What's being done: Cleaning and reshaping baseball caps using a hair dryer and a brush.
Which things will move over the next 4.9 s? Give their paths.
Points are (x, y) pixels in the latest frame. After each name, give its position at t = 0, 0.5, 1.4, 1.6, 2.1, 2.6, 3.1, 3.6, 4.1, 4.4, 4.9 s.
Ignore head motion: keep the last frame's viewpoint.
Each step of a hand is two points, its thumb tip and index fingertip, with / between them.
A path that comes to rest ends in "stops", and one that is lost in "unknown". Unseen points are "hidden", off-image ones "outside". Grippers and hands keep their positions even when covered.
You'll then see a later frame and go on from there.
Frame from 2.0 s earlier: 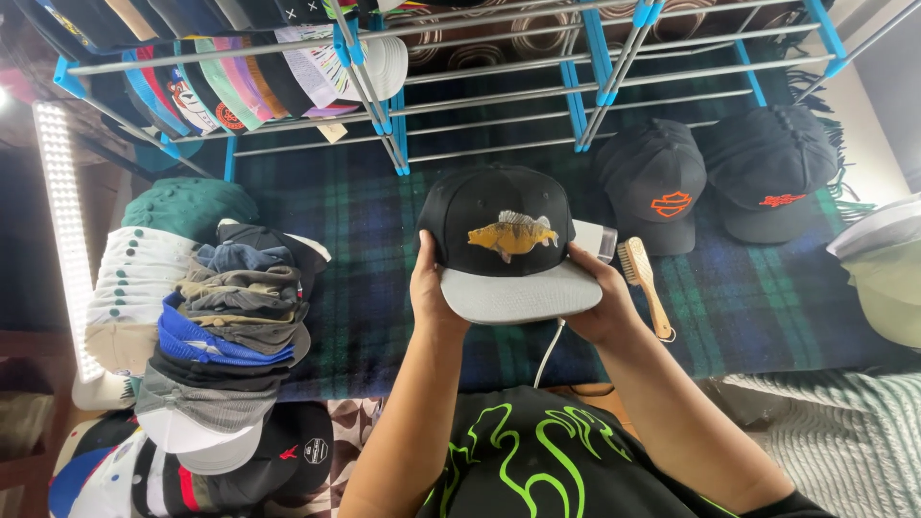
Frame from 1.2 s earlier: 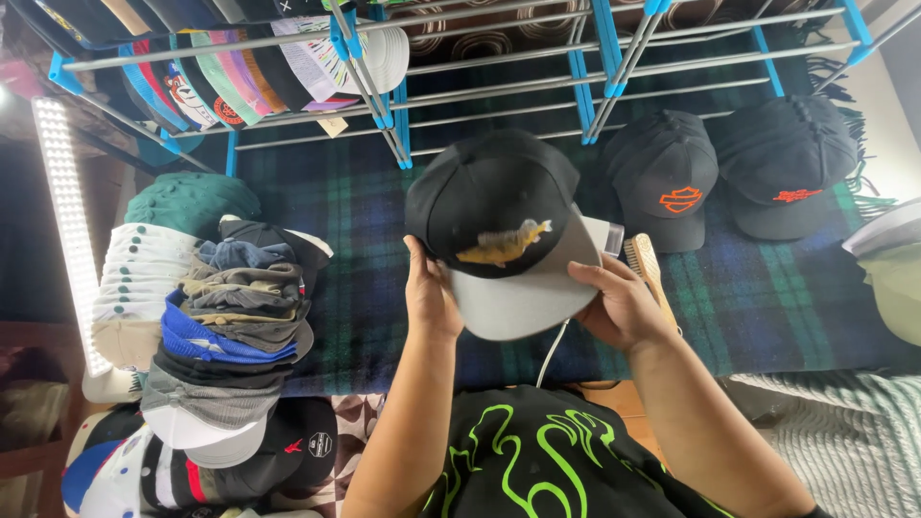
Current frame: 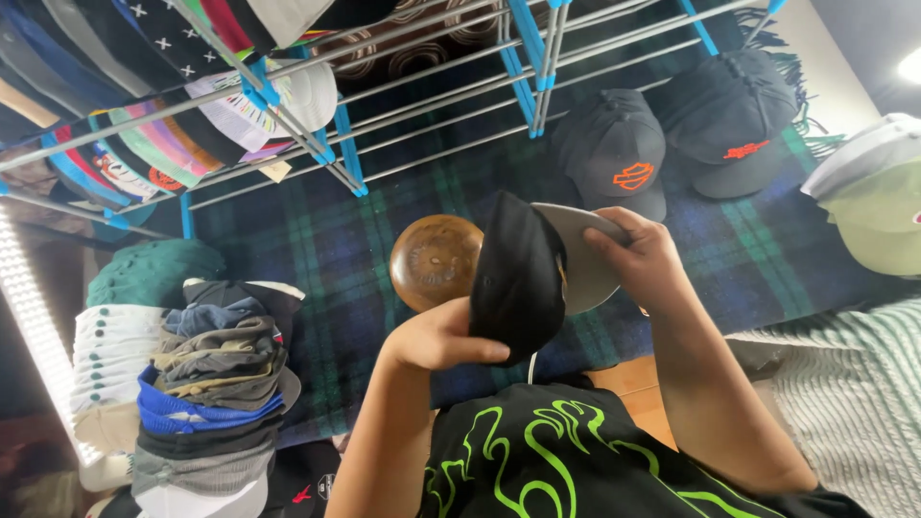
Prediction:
black fish-logo cap with grey brim: (535, 273) (531, 291) (531, 285) (537, 293) (565, 289) (706, 262) (780, 283) (771, 273) (707, 301) (805, 336) (901, 312)
wooden brush: (624, 243) (624, 243) (624, 243) (624, 243) (624, 243) (624, 243) (644, 244) (612, 271) (585, 296) (599, 313) (599, 313)
left hand: (505, 356)/(522, 325) (494, 276)/(484, 288) (469, 370)/(501, 349) (515, 362)/(499, 372) (517, 340)/(517, 340) (588, 321)/(596, 300) (657, 291)/(640, 269) (609, 319)/(606, 308) (611, 345)/(591, 311) (589, 334)/(586, 311) (704, 250)/(695, 226)
right hand: (584, 234)/(585, 225) (591, 273)/(586, 259) (584, 290)/(574, 275) (570, 294)/(569, 292) (613, 287)/(589, 293) (755, 290)/(730, 286) (821, 325)/(799, 325) (807, 314)/(790, 313) (757, 348)/(736, 342) (841, 403)/(804, 388) (890, 337)/(855, 319)

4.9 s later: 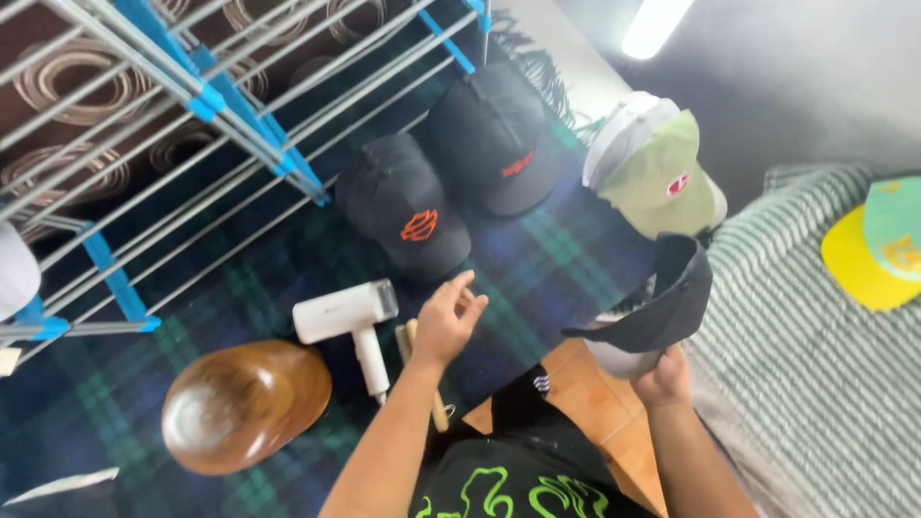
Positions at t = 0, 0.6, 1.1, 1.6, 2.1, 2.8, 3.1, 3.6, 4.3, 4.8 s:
black fish-logo cap with grey brim: (656, 311) (681, 269) (701, 247) (698, 217) (514, 150) (494, 129) stops
stack of black caps with orange shield logo: (403, 204) (403, 204) (403, 204) (403, 204) (403, 204) (403, 204) (403, 204) (412, 193) (448, 154) (685, 403)
stack of black caps with orange lettering: (495, 140) (511, 133) (514, 141) (551, 255) (480, 307) (490, 301) (478, 285) stops
left hand: (485, 300)/(473, 275) (533, 109)/(487, 48) (537, 134)/(511, 78) (563, 251)/(560, 188) (491, 305)/(480, 249) (493, 296)/(490, 236) (444, 198)/(414, 145) (412, 182)/(387, 149) (445, 192)/(419, 138) (724, 422)/(748, 348)
right hand: (676, 314)/(650, 301) (715, 282)/(707, 261) (742, 257)/(711, 250) (730, 229)/(703, 221) (558, 172)/(561, 162) (531, 150)/(538, 163) (520, 248)/(513, 245) (550, 284)/(544, 265) (577, 261)/(570, 231) (724, 421)/(706, 370)

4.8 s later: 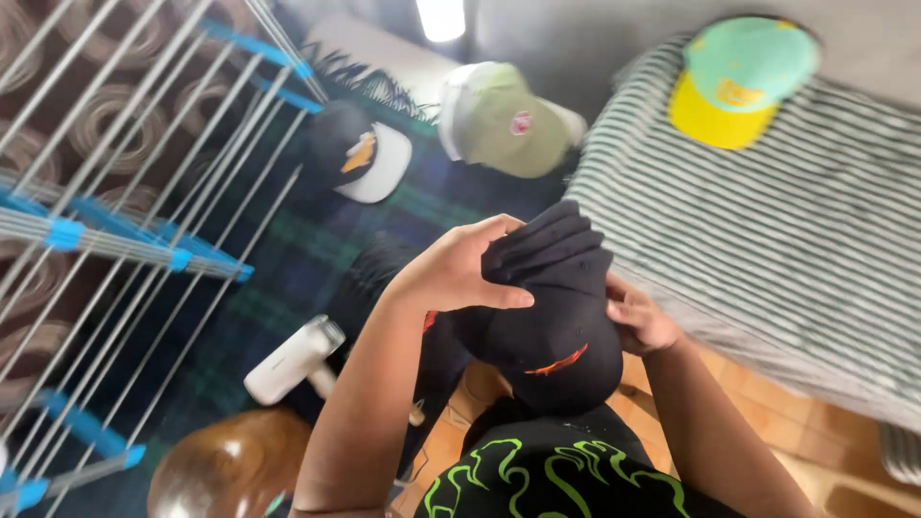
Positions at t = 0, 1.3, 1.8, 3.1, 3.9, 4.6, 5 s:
stack of black caps with orange shield logo: (551, 305) (872, 129) (882, 123) outside hidden hidden hidden
stack of black caps with orange lettering: (386, 295) (386, 295) (386, 295) (386, 295) (400, 312) (366, 265) (377, 270)
left hand: (531, 300)/(534, 234) (853, 151)/(806, 142) (828, 161)/(791, 138) (650, 247)/(646, 233) (415, 353)/(383, 358) (361, 298)/(346, 304) (387, 309)/(374, 316)
right hand: (606, 306)/(583, 272) (874, 179)/(889, 173) (866, 179)/(906, 164) (673, 269)/(664, 251) (454, 295)/(450, 273) (401, 255)/(396, 239) (430, 256)/(420, 239)

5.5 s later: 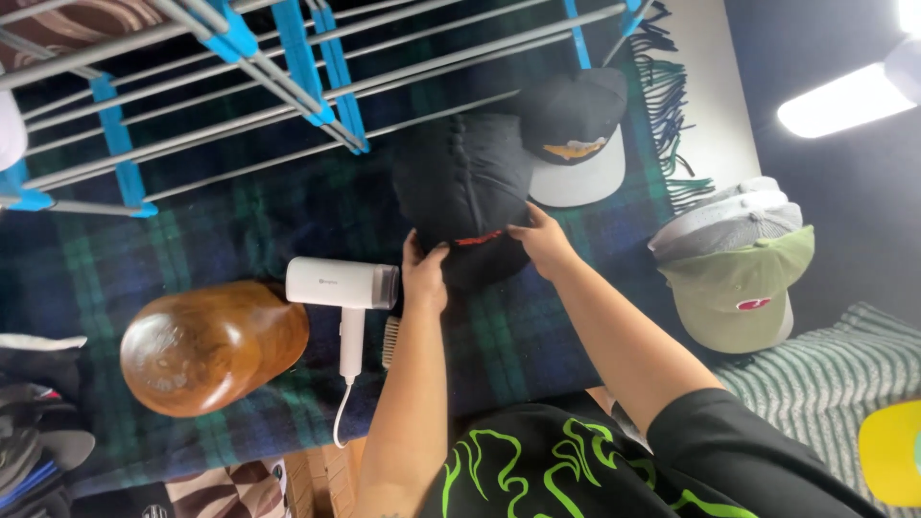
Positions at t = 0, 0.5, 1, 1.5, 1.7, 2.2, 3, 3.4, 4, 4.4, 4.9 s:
stack of black caps with orange lettering: (465, 194) (444, 202) (450, 207) (446, 210) (450, 212) (410, 253) (453, 215) stops
black cap with orange lettering: hidden hidden hidden hidden hidden hidden outside outside (153, 444) (187, 357) (153, 343)
left hand: (452, 244)/(421, 224) (438, 257)/(410, 248) (425, 260)/(405, 247) (439, 285)/(419, 281) (436, 292)/(420, 286) (377, 370)/(372, 359) outside outside (135, 514)/(145, 485) (138, 459)/(122, 413) (118, 435)/(81, 424)
right hand: (507, 226)/(523, 197) (500, 248)/(514, 213) (561, 223)/(581, 204) (515, 273)/(521, 257) (513, 274)/(512, 262) (468, 323)/(456, 291) outside outside (193, 424)/(156, 419) (233, 300)/(208, 289) (220, 279)/(216, 253)

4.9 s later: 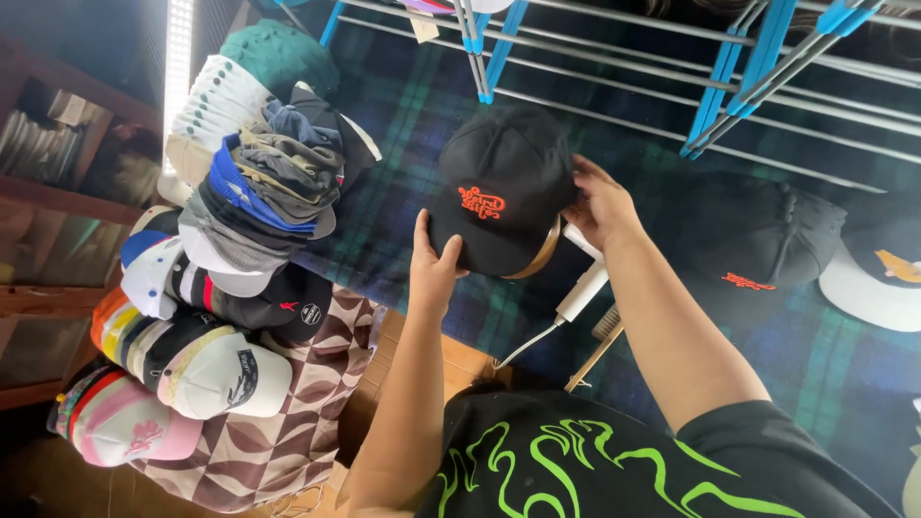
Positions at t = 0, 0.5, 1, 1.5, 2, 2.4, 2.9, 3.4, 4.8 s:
black cap with orange lettering: (504, 190) (512, 213) (505, 226) (494, 233) (486, 228) (489, 230) (495, 235) (490, 233) (507, 240)
left hand: (454, 236)/(422, 211) (466, 266)/(448, 232) (459, 281)/(441, 243) (439, 266)/(428, 230) (455, 186)/(468, 166) (476, 168)/(494, 162) (509, 178)/(513, 163) (466, 167)/(483, 161) (458, 269)/(461, 267)
right hand: (575, 177)/(576, 158) (576, 215)/(576, 198) (562, 220)/(564, 206) (558, 235)/(567, 219) (531, 230)/(554, 208) (526, 209)/(549, 189) (517, 203)/(534, 178) (536, 212)/(548, 191) (524, 288)/(549, 272)

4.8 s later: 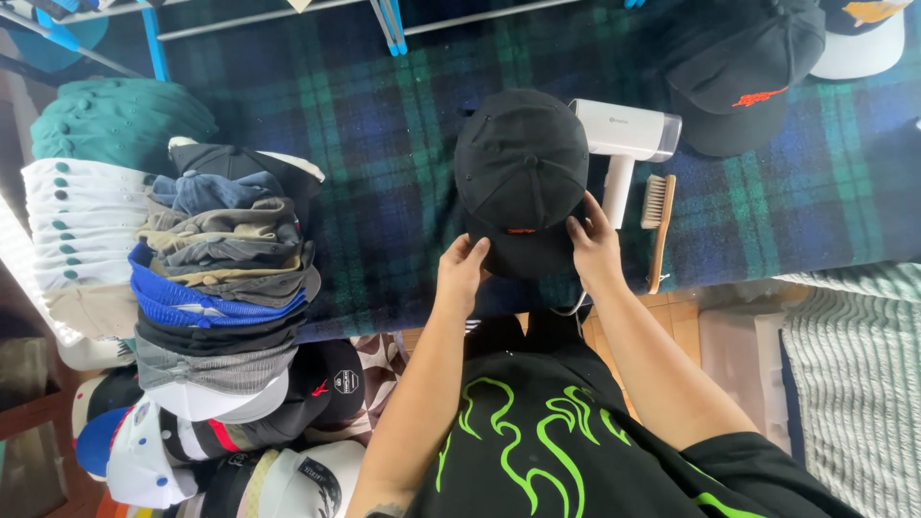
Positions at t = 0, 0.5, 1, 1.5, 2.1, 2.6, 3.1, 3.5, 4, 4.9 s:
wooden brush: (659, 230) (663, 220) (648, 220) (673, 204) (643, 119) (612, 149) (597, 160) (591, 134) (586, 105) (577, 78)
black cap with orange lettering: (521, 181) (518, 180) (515, 184) (550, 167) (566, 159) (572, 160) (562, 164) (562, 166) (569, 163) (541, 173)
left hand: (486, 240)/(486, 236) (485, 242)/(482, 242) (499, 252)/(482, 248) (519, 181)/(505, 151) (543, 147)/(529, 121) (517, 140)/(506, 113) (498, 144)/(487, 118) (497, 148)/(492, 119) (501, 144)/(491, 120) (480, 195)/(467, 176)
right hand: (569, 217)/(583, 188) (618, 209)/(628, 190) (678, 220)/(680, 207) (657, 222)/(703, 170) (661, 150)/(679, 89) (637, 168)/(637, 130) (622, 181)/(616, 147) (617, 162)/(614, 126) (620, 116)/(604, 88) (620, 89)/(603, 62)

